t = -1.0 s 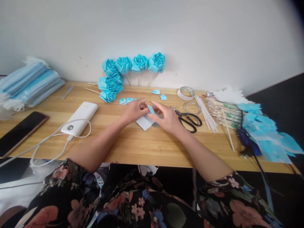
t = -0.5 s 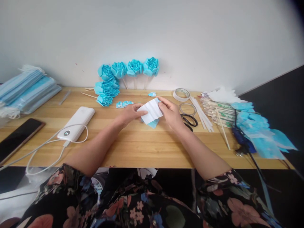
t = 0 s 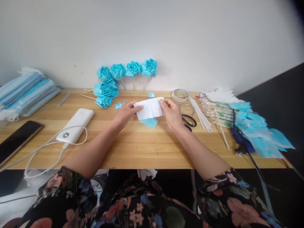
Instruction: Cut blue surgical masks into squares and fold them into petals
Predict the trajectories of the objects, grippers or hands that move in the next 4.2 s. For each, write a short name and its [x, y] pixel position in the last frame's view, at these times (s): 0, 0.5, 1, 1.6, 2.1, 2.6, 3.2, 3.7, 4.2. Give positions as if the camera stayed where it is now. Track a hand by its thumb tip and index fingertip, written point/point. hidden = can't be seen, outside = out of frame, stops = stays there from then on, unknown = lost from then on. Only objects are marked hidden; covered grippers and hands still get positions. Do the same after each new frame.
blue and white mask piece: [149, 108] [148, 107] [146, 109] [141, 109] [138, 114] [145, 116] [148, 119] [147, 117] [149, 116]
left hand: [144, 106]/[140, 109] [135, 98]/[134, 104] [137, 99]/[134, 104] [136, 99]/[133, 103] [138, 103]/[134, 106] [149, 112]/[144, 116] [151, 115]/[147, 122] [150, 111]/[145, 118] [149, 113]/[147, 118]
right hand: [159, 100]/[158, 104] [161, 101]/[160, 108] [154, 108]/[152, 104] [151, 114]/[147, 115] [145, 124]/[143, 129] [146, 118]/[143, 117] [147, 117]/[144, 105] [150, 113]/[148, 108] [152, 109]/[152, 112]

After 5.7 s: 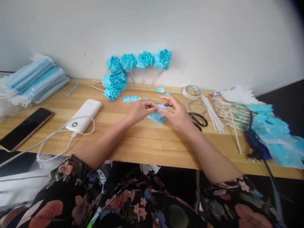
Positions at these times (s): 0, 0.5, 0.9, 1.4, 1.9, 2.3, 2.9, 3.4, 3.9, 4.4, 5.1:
blue and white mask piece: [159, 112] [160, 108] [157, 105] [154, 104] [149, 96] [146, 93] [144, 93] [148, 96] [151, 96] stops
black-handled scissors: [197, 120] [197, 120] [197, 120] [197, 120] [191, 118] [190, 110] [173, 112] [170, 115] [173, 111] stops
left hand: [160, 109]/[157, 111] [160, 106]/[155, 108] [157, 102]/[151, 104] [157, 103]/[154, 104] [151, 95]/[149, 95] [145, 93]/[145, 92] [143, 94]/[141, 93] [148, 96]/[147, 96] [151, 96]/[149, 97] [151, 96]/[150, 96] [150, 93]/[150, 96]
right hand: [158, 109]/[158, 99] [162, 109]/[161, 94] [163, 109]/[161, 93] [171, 103]/[166, 91] [196, 124]/[193, 118] [184, 118]/[176, 104] [175, 108]/[157, 115] [169, 113]/[154, 116] [177, 105]/[158, 112] [176, 105]/[160, 113] [173, 106]/[159, 114]

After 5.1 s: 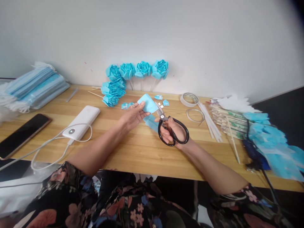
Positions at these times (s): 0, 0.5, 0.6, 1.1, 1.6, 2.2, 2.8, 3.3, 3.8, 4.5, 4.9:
blue and white mask piece: [148, 104] [146, 106] [147, 106] [147, 108] [150, 109] [150, 109] [148, 108] [148, 108] [150, 111] stops
left hand: [147, 102]/[147, 104] [150, 106]/[148, 107] [150, 106]/[149, 107] [151, 108]/[151, 109] [154, 111]/[154, 110] [154, 110]/[154, 110] [152, 107]/[152, 108] [151, 107]/[151, 108] [153, 109]/[154, 110] [152, 107]/[153, 109] [151, 105]/[151, 110]
right hand: [168, 116]/[156, 123] [166, 120]/[153, 125] [168, 120]/[152, 126] [170, 120]/[149, 117] [168, 120]/[151, 114] [166, 120]/[154, 111] [171, 120]/[150, 116] [171, 120]/[151, 116] [169, 120]/[152, 113] [167, 120]/[154, 111] [173, 120]/[150, 117]

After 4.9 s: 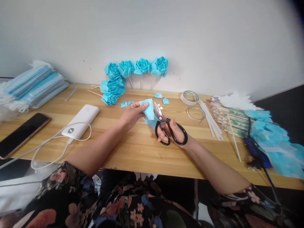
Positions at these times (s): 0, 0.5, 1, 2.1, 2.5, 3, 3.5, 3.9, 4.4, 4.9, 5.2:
black-handled scissors: [167, 125] [167, 123] [167, 124] [167, 124] [167, 124] [167, 123] [167, 123] [183, 113] [181, 122] [191, 129] [191, 129]
left hand: [150, 103]/[151, 108] [152, 105]/[152, 110] [152, 105]/[153, 108] [152, 105]/[150, 109] [156, 109]/[152, 113] [153, 107]/[150, 112] stops
right hand: [173, 118]/[150, 115] [171, 117]/[151, 113] [167, 117]/[153, 111] [173, 116]/[151, 121] [172, 116]/[150, 117] [169, 116]/[153, 112] [168, 116]/[156, 115] [177, 108]/[171, 106] [182, 123]/[180, 116] [151, 110]/[156, 113] [157, 109]/[161, 113]

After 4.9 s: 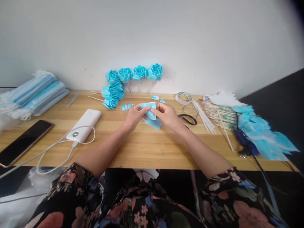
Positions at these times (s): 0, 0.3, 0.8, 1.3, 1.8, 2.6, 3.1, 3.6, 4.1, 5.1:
blue and white mask piece: [150, 110] [153, 111] [154, 114] [145, 106] [142, 121] [144, 122] [169, 103] [172, 103] [167, 106] [154, 115]
blue mask square: hidden hidden hidden hidden hidden hidden [139, 110] [150, 128] [150, 131] [150, 131]
left hand: [153, 107]/[149, 111] [151, 107]/[147, 111] [153, 109]/[148, 112] [144, 103]/[142, 105] [143, 117]/[140, 117] [146, 117]/[141, 117] [139, 107]/[136, 109] [152, 124]/[153, 125] [164, 118]/[164, 122] [152, 111]/[155, 107]
right hand: [151, 110]/[156, 113] [156, 109]/[160, 113] [154, 111]/[157, 114] [171, 99]/[170, 104] [180, 117]/[178, 118] [147, 118]/[147, 115] [173, 101]/[172, 104] [177, 102]/[176, 105] [172, 105]/[170, 106] [167, 113]/[162, 106]

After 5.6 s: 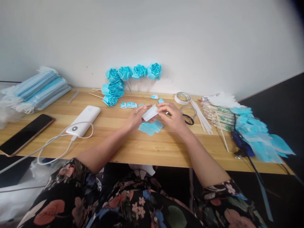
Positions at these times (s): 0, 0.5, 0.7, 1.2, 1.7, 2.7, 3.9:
left hand: [149, 105]/[153, 105] [153, 113]/[152, 105] [153, 114]/[152, 105] [155, 115]/[154, 106] [155, 116]/[153, 106] [154, 116]/[153, 105] [154, 112]/[149, 118]
right hand: [159, 113]/[158, 113] [158, 115]/[155, 108] [157, 115]/[156, 111] [158, 112]/[159, 114] [158, 113]/[160, 114] [158, 112]/[157, 103] [154, 117]/[155, 112]

